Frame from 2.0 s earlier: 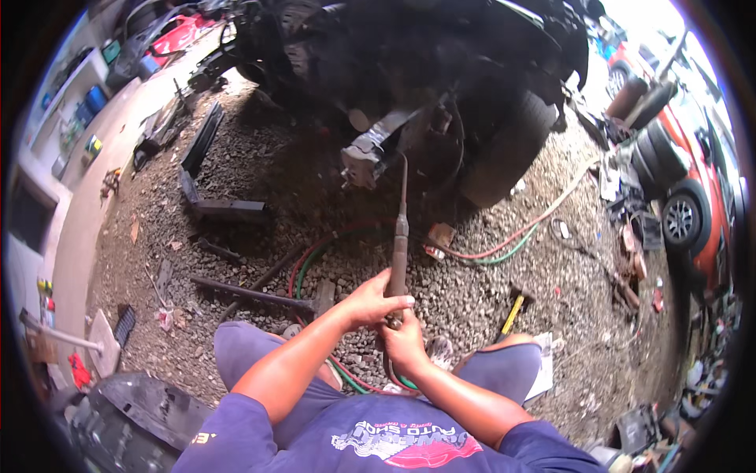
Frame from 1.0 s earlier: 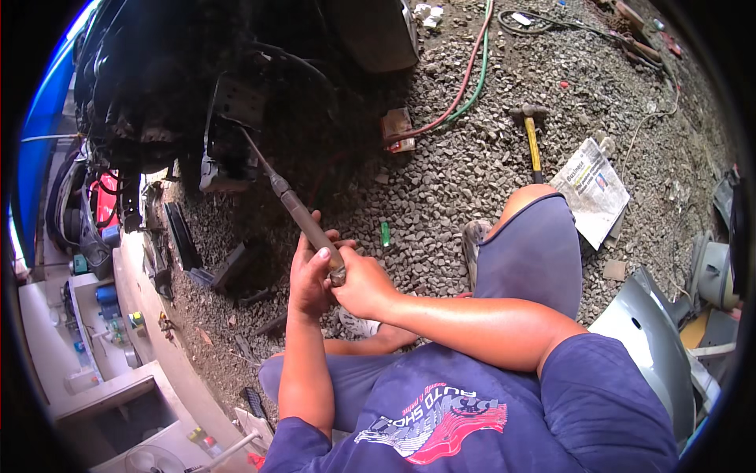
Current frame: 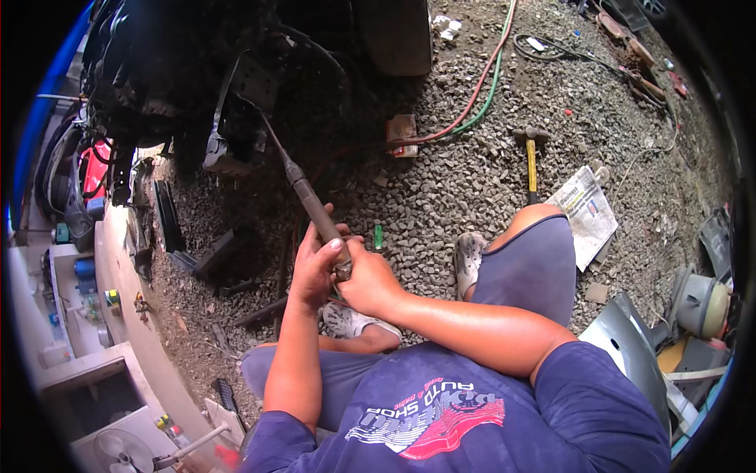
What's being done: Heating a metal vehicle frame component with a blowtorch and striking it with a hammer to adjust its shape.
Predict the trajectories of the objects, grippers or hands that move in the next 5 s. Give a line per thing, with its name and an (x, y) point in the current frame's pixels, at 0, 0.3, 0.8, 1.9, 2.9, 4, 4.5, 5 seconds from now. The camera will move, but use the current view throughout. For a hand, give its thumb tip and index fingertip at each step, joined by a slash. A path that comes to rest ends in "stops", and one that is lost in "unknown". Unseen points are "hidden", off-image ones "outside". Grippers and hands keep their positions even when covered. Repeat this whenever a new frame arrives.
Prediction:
metal gas blowtorch: (304, 190) (312, 187) (353, 180) (354, 169) (377, 184) (361, 208) (345, 214) (296, 191)
green lighter: (378, 235) (378, 235) (378, 235) hidden (254, 160) (197, 180) (333, 257) (294, 235)
left hand: (339, 242)/(330, 209) (316, 221)/(340, 202) (397, 240)/(395, 231) (428, 223)/(435, 223) (270, 148)/(267, 143) (178, 167)/(203, 168) (360, 240)/(372, 231) (309, 227)/(314, 204)
right hand: (340, 278)/(346, 249) (342, 273)/(349, 251) (376, 278)/(388, 260) (367, 275)/(385, 260) (421, 314)/(423, 288) (413, 333)/(415, 307) (387, 329)/(382, 302) (315, 289)/(321, 281)

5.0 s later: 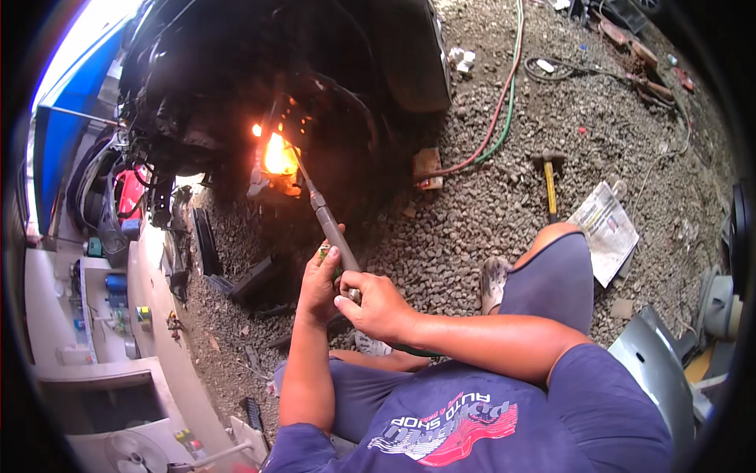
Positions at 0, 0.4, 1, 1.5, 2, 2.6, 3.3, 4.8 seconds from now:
left hand: (337, 248)/(341, 229) (340, 252)/(343, 233) (348, 252)/(345, 231) stops
right hand: (340, 301)/(346, 295) (343, 304)/(348, 296) (356, 305)/(354, 295) stops

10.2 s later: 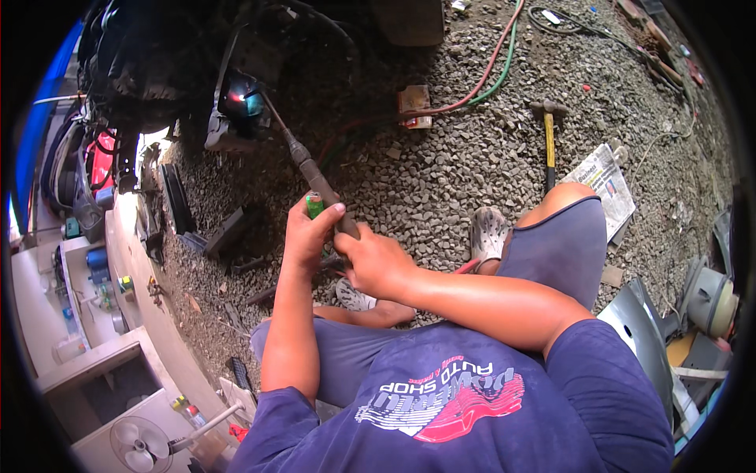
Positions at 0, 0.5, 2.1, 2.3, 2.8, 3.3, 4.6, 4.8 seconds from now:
green lighter: (314, 206) (313, 210) (329, 203) (328, 202) (332, 205) (327, 208) (319, 215) (321, 217)
left hand: (340, 206)/(337, 198) (340, 209)/(337, 204) (346, 208)/(332, 209) (348, 208)/(331, 210) (360, 211)/(344, 209) (359, 210)/(344, 208) (356, 214)/(342, 213) (356, 218)/(342, 214)
right hand: (346, 264)/(344, 245) (350, 270)/(345, 254) (350, 269)/(361, 262) (356, 267)/(367, 261) (367, 276)/(382, 262) (363, 278)/(377, 264) (360, 283)/(373, 269) (362, 287)/(375, 272)

